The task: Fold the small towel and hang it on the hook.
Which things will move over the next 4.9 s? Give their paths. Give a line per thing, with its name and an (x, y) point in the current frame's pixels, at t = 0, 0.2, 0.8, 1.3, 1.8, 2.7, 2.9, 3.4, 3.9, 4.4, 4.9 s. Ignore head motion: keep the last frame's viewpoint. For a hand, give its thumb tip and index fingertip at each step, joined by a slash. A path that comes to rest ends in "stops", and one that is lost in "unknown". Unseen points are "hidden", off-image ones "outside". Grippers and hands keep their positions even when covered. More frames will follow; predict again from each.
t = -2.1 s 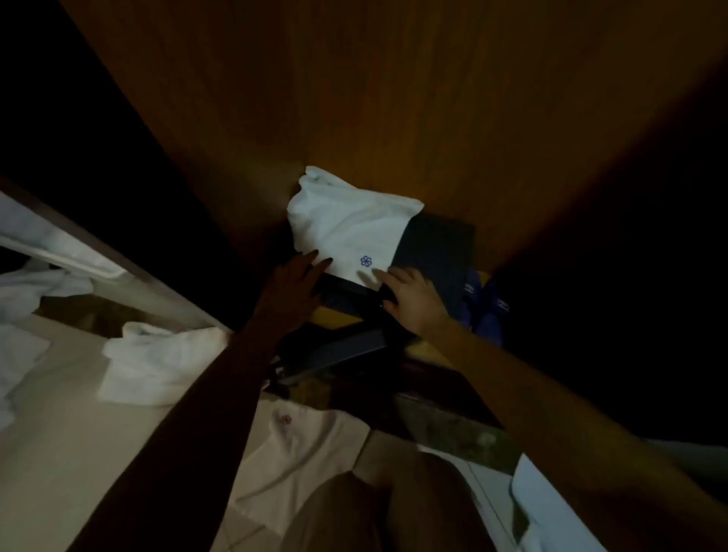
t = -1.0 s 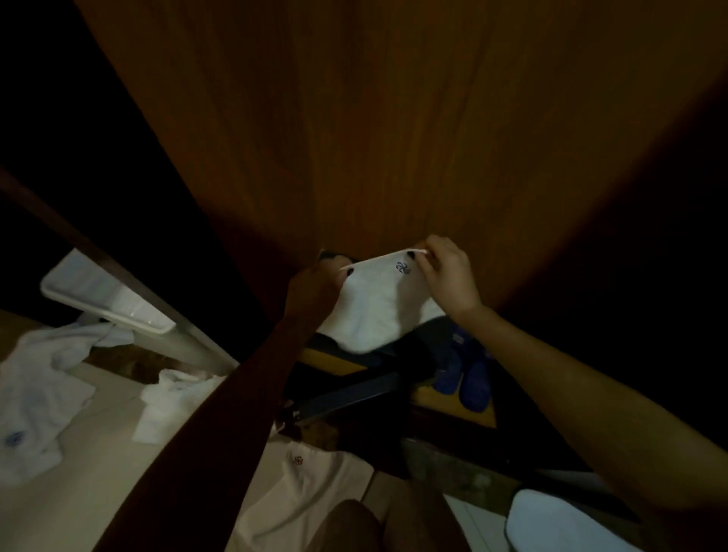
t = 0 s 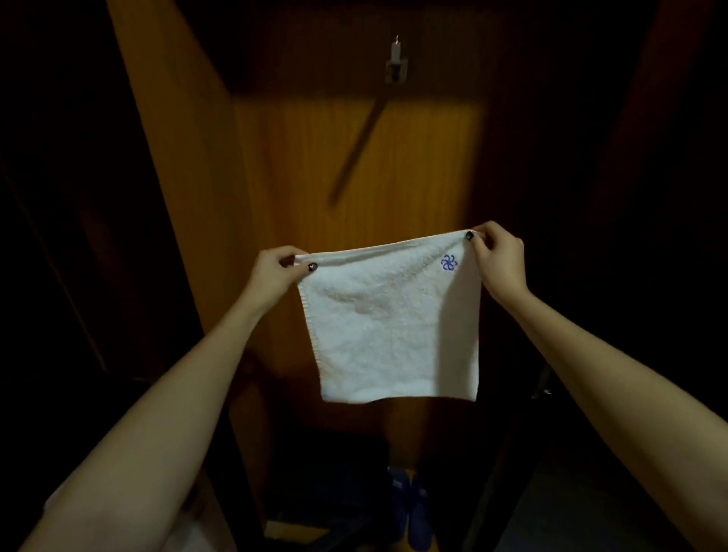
small white towel with blue flower: (392, 321) (401, 341) (423, 397) (454, 415) (441, 412) (450, 388) (444, 373) (460, 366) (454, 376) (458, 388) (476, 392)
left hand: (312, 268)/(312, 262) (322, 254)/(319, 255) (408, 292)/(418, 278) (447, 304)/(448, 290) (457, 297)/(460, 286) (458, 286)/(455, 264) (436, 267)/(420, 253) (408, 280)/(424, 264) (441, 293)/(450, 262) (457, 278)/(486, 267) (491, 281)/(482, 260)
right hand: (474, 234)/(468, 239) (499, 250)/(492, 247) (463, 299)/(459, 300) (458, 299)/(464, 302) (472, 302)/(485, 304) (520, 264)/(509, 301) (514, 302)/(534, 323) (533, 263)/(547, 265) (548, 282)/(530, 274) (509, 282)/(508, 281) (504, 263)/(520, 263)

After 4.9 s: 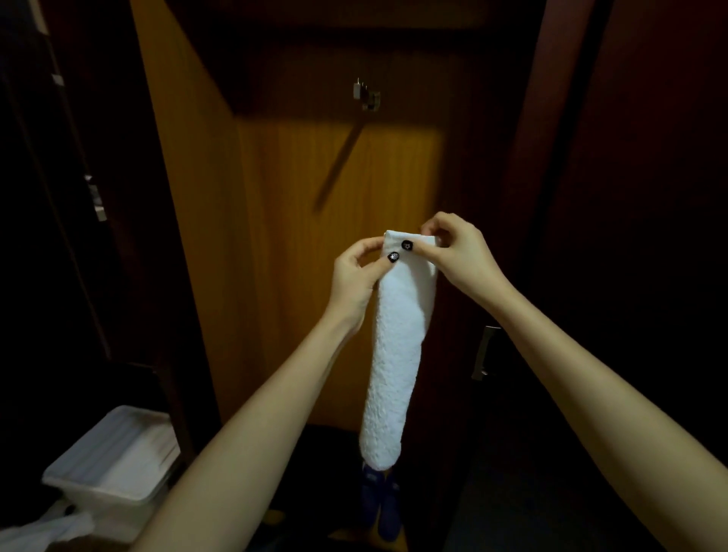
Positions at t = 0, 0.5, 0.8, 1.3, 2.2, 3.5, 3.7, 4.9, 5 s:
small white towel with blue flower: (397, 347) (427, 332) (415, 322) (418, 288) (464, 288) (454, 274) (448, 275) (456, 260) (460, 255)
left hand: (398, 256)/(393, 240) (407, 275)/(411, 237) (392, 245)/(400, 236) (386, 255)/(387, 254) (411, 328)/(396, 349) (383, 317)/(379, 329) (379, 315)/(377, 321) (388, 308)/(380, 324) (383, 296)/(379, 307)
right hand: (407, 243)/(420, 244) (426, 233)/(420, 219) (442, 240)/(433, 216) (422, 253)/(415, 229) (469, 244)/(466, 212) (485, 228)/(476, 211) (484, 235)/(478, 215) (475, 241)/(493, 202) (480, 237)/(502, 196)

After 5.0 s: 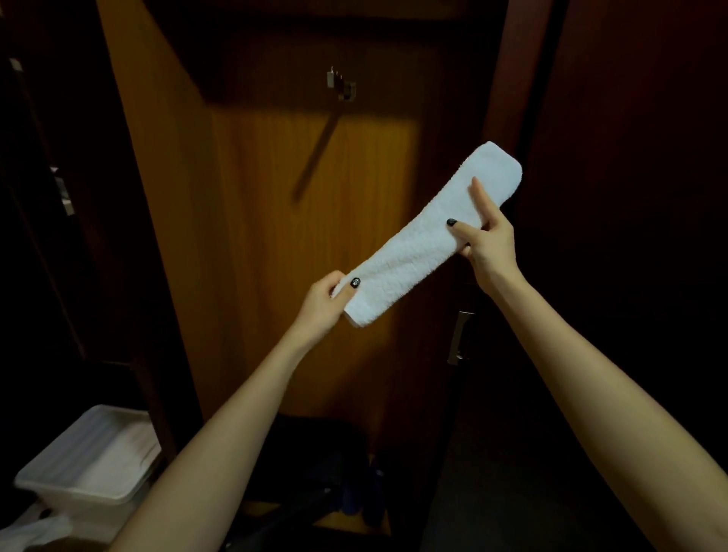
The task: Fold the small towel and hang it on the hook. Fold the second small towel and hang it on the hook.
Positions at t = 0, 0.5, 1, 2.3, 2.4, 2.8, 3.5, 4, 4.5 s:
small white towel with blue flower: (425, 239) (404, 207) (347, 92) (339, 86) (338, 88) (338, 98) (335, 113) stops
left hand: (357, 282)/(353, 294) (315, 241)/(332, 219) (259, 89)/(266, 62) (321, 132)/(323, 124) (324, 132)/(325, 126) (320, 131)/(318, 122) (304, 301)/(302, 272) (236, 497)/(236, 469) outside
right hand: (449, 224)/(469, 184) (467, 192)/(490, 146) (429, 99)/(425, 85) (364, 139)/(364, 133) (360, 140)/(359, 137) (369, 139)/(375, 135) (341, 305)/(343, 282) (301, 482)/(300, 458) outside

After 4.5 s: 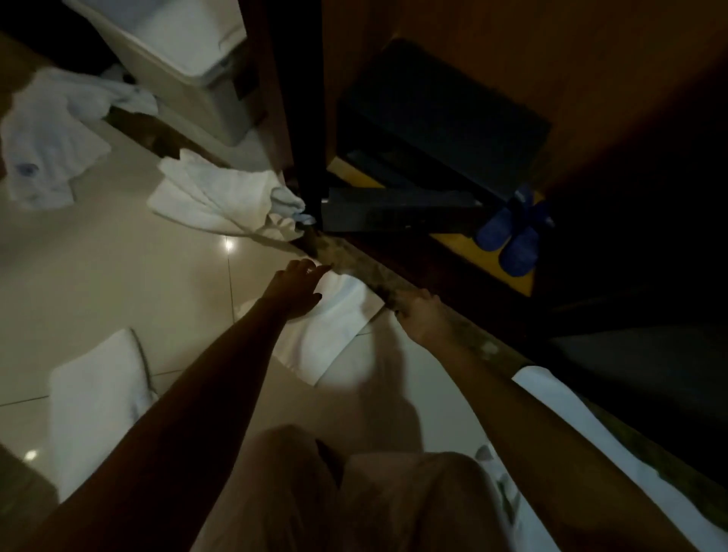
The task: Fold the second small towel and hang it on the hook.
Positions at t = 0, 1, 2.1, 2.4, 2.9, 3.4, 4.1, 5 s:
small white towel with red flower: (324, 324) (318, 295) hidden hidden hidden hidden hidden hidden
left hand: (320, 293)/(325, 262) (308, 267)/(311, 256) unknown
right hand: (397, 312)/(402, 298) (382, 295)/(375, 289) unknown

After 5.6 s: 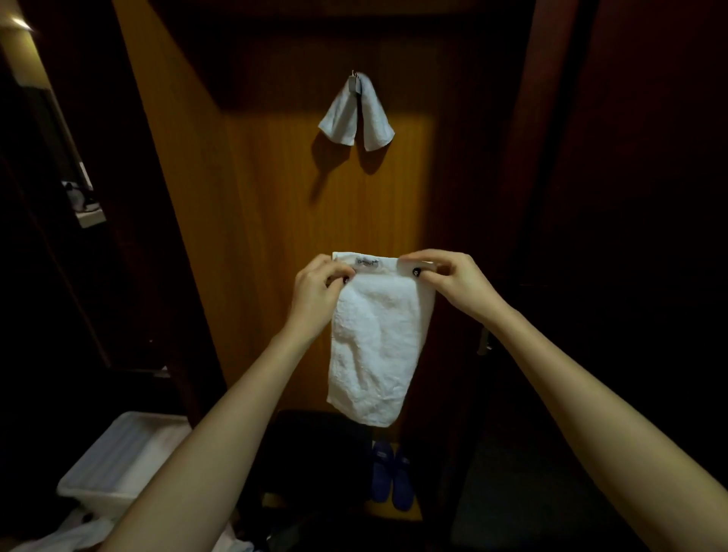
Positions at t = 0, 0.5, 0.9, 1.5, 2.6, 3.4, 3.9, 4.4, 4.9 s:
small white towel with red flower: (378, 337) (384, 345) (384, 344) (384, 343) (383, 277) (401, 256) (411, 262) (413, 270) (385, 278)
left hand: (339, 277)/(351, 272) (361, 277)/(372, 262) (385, 276)/(383, 265) (366, 269)/(359, 261) (357, 317)/(369, 292) (340, 313)/(340, 304) (337, 299)/(340, 296) (339, 302)/(340, 290) (304, 289)/(313, 274)
right hand: (423, 274)/(401, 264) (411, 278)/(401, 276) (383, 258)/(396, 258) (387, 242)/(397, 236) (404, 239)/(401, 194) (445, 227)/(462, 186) (460, 246)/(483, 207) (464, 252)/(475, 218) (452, 250)/(465, 213)

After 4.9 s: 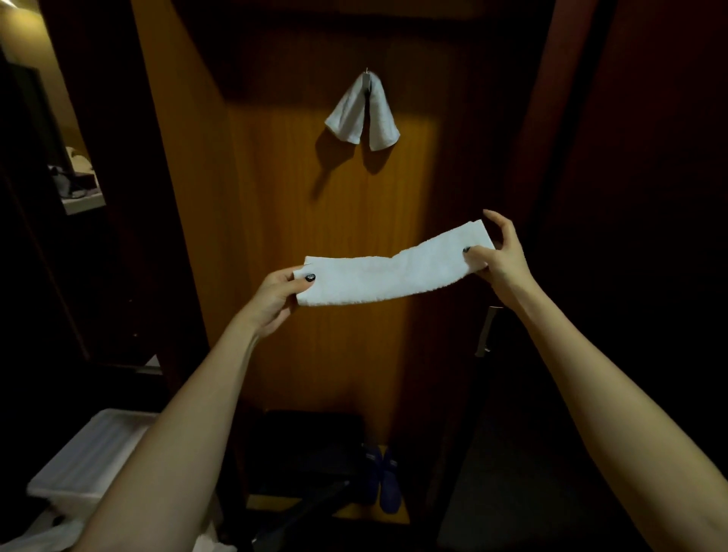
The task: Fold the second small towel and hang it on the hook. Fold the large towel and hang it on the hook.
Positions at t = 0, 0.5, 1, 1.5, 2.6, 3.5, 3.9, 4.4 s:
small white towel with red flower: (395, 275) (367, 246) (360, 133) (362, 48) (362, 95) hidden hidden hidden
left hand: (312, 284)/(321, 269) (284, 239)/(286, 237) (284, 113)/(279, 103) (292, 32)/(289, 29) (328, 132)/(322, 119) (230, 407)/(227, 383) (196, 530)/(190, 507) outside/(210, 544)
right hand: (463, 250)/(477, 214) (447, 229)/(448, 231) (441, 122)/(442, 102) (429, 37)/(425, 31) (384, 136)/(393, 126) (270, 405)/(280, 387) (250, 508)/(252, 492) outside/(231, 549)

